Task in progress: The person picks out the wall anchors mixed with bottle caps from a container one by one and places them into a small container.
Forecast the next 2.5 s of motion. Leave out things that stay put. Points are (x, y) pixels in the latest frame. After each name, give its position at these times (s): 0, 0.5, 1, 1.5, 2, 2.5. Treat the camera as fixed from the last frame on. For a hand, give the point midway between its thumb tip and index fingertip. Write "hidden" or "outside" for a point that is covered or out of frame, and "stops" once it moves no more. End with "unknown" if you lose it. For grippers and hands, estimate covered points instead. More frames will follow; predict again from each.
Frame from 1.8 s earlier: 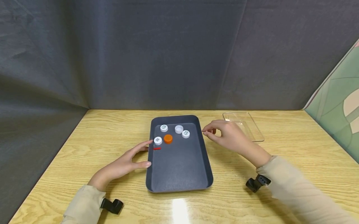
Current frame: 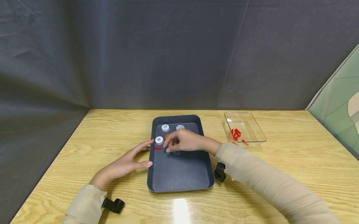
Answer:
red plastic wall anchor: (158, 149) (158, 149) (158, 150) (161, 151) (165, 154) (174, 144)
right hand: (170, 151) (165, 150) (163, 150) (167, 150) (171, 154) (180, 145)

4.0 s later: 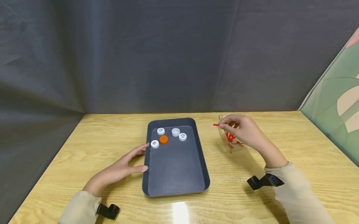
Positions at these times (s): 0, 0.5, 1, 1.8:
red plastic wall anchor: (217, 125) (229, 120) (239, 119) (240, 132)
right hand: (223, 127) (234, 122) (245, 120) (249, 121)

